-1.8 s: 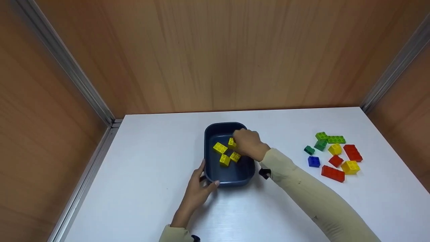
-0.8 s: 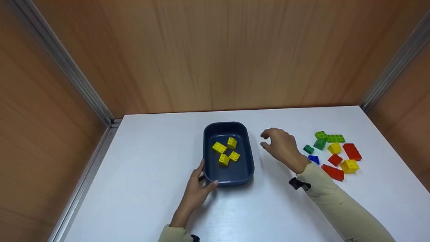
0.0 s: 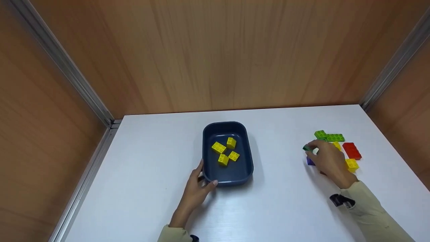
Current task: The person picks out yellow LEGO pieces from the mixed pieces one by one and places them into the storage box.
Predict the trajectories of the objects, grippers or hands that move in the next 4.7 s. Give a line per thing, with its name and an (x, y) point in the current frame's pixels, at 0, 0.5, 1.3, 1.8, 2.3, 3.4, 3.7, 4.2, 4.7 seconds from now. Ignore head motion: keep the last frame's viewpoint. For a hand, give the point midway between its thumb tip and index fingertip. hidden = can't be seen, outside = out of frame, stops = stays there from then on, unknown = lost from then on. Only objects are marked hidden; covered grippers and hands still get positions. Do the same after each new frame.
small yellow LEGO brick: (337, 145) (337, 145) (337, 145) (334, 147) (333, 147) (327, 142) (316, 143) (298, 147) (287, 147)
right hand: (304, 151) (318, 150) (331, 148) (332, 146) (333, 145) (324, 143) (314, 143) (295, 147) (284, 147)

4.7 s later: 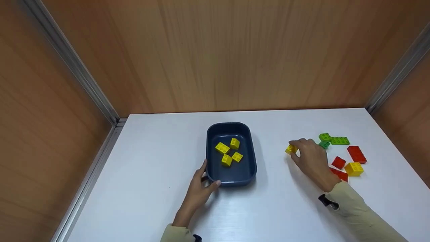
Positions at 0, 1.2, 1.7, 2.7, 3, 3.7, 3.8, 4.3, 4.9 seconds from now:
small yellow LEGO brick: (291, 149) (269, 144) (261, 144) (246, 147) (241, 148) (233, 151) (231, 151) (225, 156) (220, 162)
right hand: (287, 149) (264, 143) (256, 144) (240, 147) (235, 148) (226, 150) (225, 152) (220, 155) (216, 160)

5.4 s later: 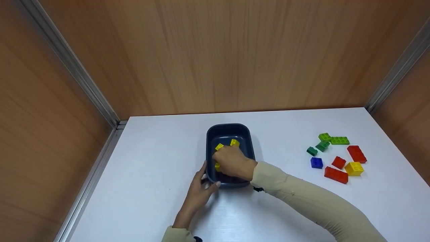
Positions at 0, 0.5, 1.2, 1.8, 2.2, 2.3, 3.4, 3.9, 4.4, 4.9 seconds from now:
right hand: (214, 164) (213, 168) (211, 168) (214, 168) (218, 165) (219, 164) (257, 152) (277, 153) (290, 155) (305, 158)

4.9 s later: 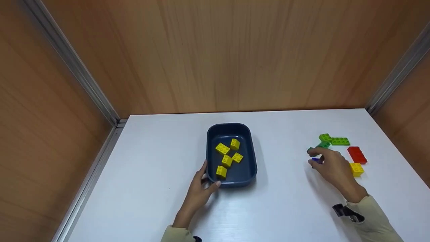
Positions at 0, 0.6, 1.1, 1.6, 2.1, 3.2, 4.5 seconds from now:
right hand: (306, 158) (324, 163) (340, 169) (348, 170) (348, 169) (344, 167) (351, 169)

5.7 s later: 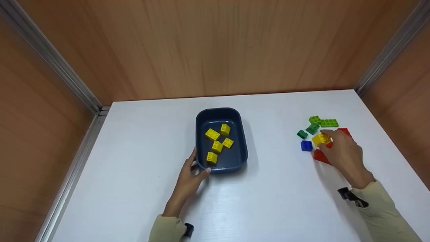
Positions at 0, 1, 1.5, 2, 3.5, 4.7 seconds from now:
large yellow LEGO brick: (320, 139) (280, 138) (266, 140) (254, 139) (228, 147) (223, 150)
right hand: (318, 141) (277, 140) (261, 141) (250, 140) (223, 147) (219, 150)

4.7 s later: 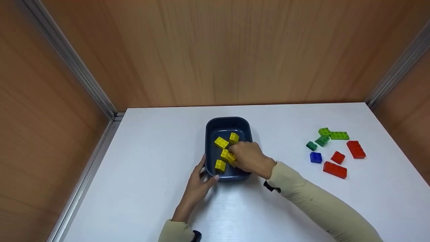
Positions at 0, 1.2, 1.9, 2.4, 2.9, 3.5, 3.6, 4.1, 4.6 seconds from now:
right hand: (228, 158) (229, 158) (228, 158) (229, 161) (230, 161) (231, 158) (232, 156) (239, 151) (249, 151)

